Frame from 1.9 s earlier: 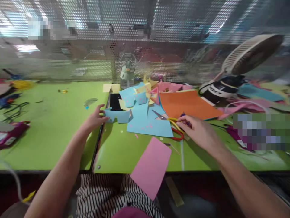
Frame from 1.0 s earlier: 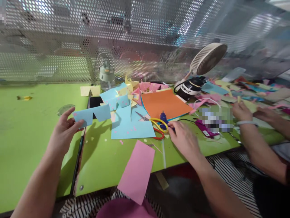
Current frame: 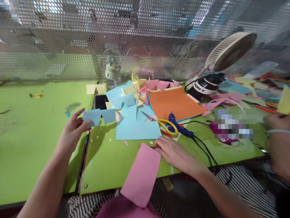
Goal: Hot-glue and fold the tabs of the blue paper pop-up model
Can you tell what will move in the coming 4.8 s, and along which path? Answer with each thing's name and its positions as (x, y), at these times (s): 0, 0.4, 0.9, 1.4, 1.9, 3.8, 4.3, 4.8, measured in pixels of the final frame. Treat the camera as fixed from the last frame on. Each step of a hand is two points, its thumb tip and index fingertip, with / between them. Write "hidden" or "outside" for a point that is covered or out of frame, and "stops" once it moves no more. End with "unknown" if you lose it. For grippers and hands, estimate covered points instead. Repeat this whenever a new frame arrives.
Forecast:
blue paper glasses cutout: (100, 116) (101, 116) (102, 114) (114, 118) (114, 118) (118, 118) stops
blue hot glue gun: (178, 127) (178, 127) (178, 127) (178, 127) (178, 127) (141, 131) (135, 129) (130, 128)
metal tweezers: (153, 146) (148, 133) (133, 127) (129, 130) (132, 139) stops
left hand: (93, 119)/(86, 108) (94, 119)/(88, 109) (95, 119)/(92, 110) (109, 125)/(109, 120) (108, 125)/(106, 118) (109, 126)/(109, 117) (109, 124)/(110, 115) (109, 123)/(112, 117)
right hand: (158, 146)/(157, 150) (156, 134)/(152, 134) (136, 126)/(139, 132) (131, 127)/(131, 131) (138, 132)/(137, 130) (134, 138)/(129, 135) unknown

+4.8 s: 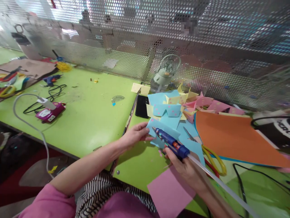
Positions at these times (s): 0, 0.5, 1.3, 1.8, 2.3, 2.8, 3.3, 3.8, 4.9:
blue paper glasses cutout: (163, 127) (163, 127) (163, 127) (161, 129) (162, 129) (155, 120) (150, 115) (152, 116) (158, 122)
blue hot glue gun: (172, 143) (172, 143) (172, 144) (189, 148) (210, 163) (215, 161) stops
metal tweezers: (163, 152) (163, 152) (163, 152) (163, 152) (163, 152) (163, 152) (163, 152) (183, 152) (177, 150)
left hand: (151, 129)/(155, 124) (151, 129)/(156, 123) (152, 129)/(156, 122) (149, 128)/(153, 122) (149, 128)/(152, 122) (142, 122)/(143, 115) (138, 118)/(140, 110) (140, 118)/(142, 113) (145, 124)/(146, 116)
right hand: (167, 148)/(165, 152) (167, 147)/(166, 152) (168, 148)/(166, 153) (177, 153)/(174, 150) (195, 165)/(200, 161) (215, 169)/(218, 162) (170, 148)/(171, 150) (185, 153)/(184, 157) (180, 149)/(183, 157)

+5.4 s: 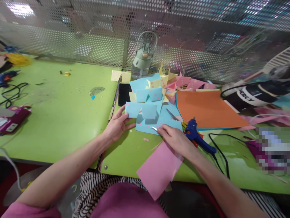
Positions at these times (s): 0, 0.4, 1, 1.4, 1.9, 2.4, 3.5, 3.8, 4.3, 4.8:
metal tweezers: (157, 130) (156, 128) (154, 132) (153, 131) (153, 131) (152, 130) (139, 114) stops
left hand: (129, 113)/(129, 104) (129, 113)/(128, 104) (129, 113)/(129, 104) (129, 113)/(128, 103) (129, 113)/(128, 104) (129, 113)/(128, 105) (132, 113)/(133, 108) (133, 112)/(134, 108) (134, 112)/(134, 108) (134, 112)/(133, 114)
right hand: (158, 128)/(163, 135) (157, 126)/(163, 134) (153, 132)/(154, 134) (154, 132)/(154, 135) (155, 132)/(154, 132) (154, 131)/(153, 131) (141, 114)/(140, 120) (141, 113)/(140, 119) (142, 114)/(140, 120) (141, 115)/(140, 122)

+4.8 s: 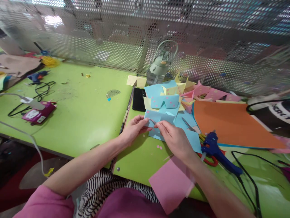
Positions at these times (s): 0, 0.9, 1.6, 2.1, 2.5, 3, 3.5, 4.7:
blue paper glasses cutout: (159, 117) (161, 116) (162, 116) (163, 118) (162, 118) (154, 113) (152, 112) (157, 115)
blue hot glue gun: (215, 149) (215, 149) (215, 149) (215, 149) (215, 149) (215, 149) (215, 149) (277, 148)
metal tweezers: (154, 122) (157, 119) (154, 125) (153, 128) (152, 129) (182, 132) (183, 139) (180, 154)
tiny pink paper decoration: (150, 118) (151, 119) hidden hidden hidden (144, 114) (142, 115) (146, 116)
left hand: (150, 118)/(148, 120) (148, 118)/(149, 118) (149, 119)/(150, 120) (150, 119)/(151, 120) (148, 119)/(150, 120) (140, 115)/(143, 113) (139, 115)/(141, 114) (143, 116)/(145, 116)
right hand: (157, 122)/(155, 130) (152, 121)/(152, 121) (157, 124)/(150, 122) (157, 127)/(150, 119) (158, 127)/(150, 120) (182, 135)/(181, 139) (187, 138)/(187, 145) (251, 155)/(221, 143)

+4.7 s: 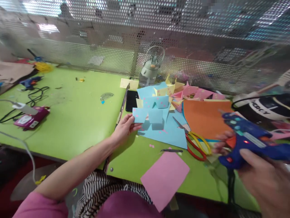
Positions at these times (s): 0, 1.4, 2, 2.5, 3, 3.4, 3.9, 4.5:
blue hot glue gun: (247, 138) (159, 135) (160, 135) (159, 135) (177, 140) (214, 136) (208, 142) (208, 142)
metal tweezers: (172, 151) (172, 151) (172, 151) (172, 151) (172, 151) (172, 151) (172, 151) (166, 145)
right hand: (228, 146)/(205, 137) (158, 141)/(153, 143) (157, 143)/(154, 146) (158, 142)/(155, 146) (169, 147)/(166, 144) (206, 141)/(213, 138) (198, 148)/(195, 147) (169, 147)/(166, 145)

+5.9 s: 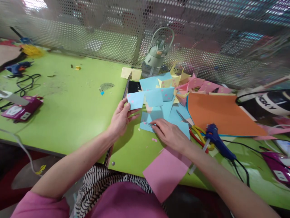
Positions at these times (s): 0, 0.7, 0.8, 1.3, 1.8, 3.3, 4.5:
blue paper glasses cutout: (145, 98) (145, 99) (146, 99) (145, 99) (145, 100) (153, 109) (159, 115)
metal tweezers: (151, 124) (166, 121) (172, 122) (173, 128) (170, 128) (158, 132) (158, 130)
tiny pink paper decoration: (133, 102) (133, 103) (133, 103) (133, 104) (134, 104) (140, 110) (146, 115)
left hand: (130, 102)/(131, 98) (130, 103)/(132, 97) (131, 103)/(133, 98) (130, 103)/(132, 98) (131, 104)/(133, 98) (137, 109)/(138, 102) (143, 115)/(142, 106)
right hand: (153, 125)/(150, 126) (167, 123)/(165, 123) (173, 124)/(172, 124) (178, 128)/(174, 127) (173, 129)/(169, 130) (159, 131)/(158, 134) (158, 129)/(161, 135)

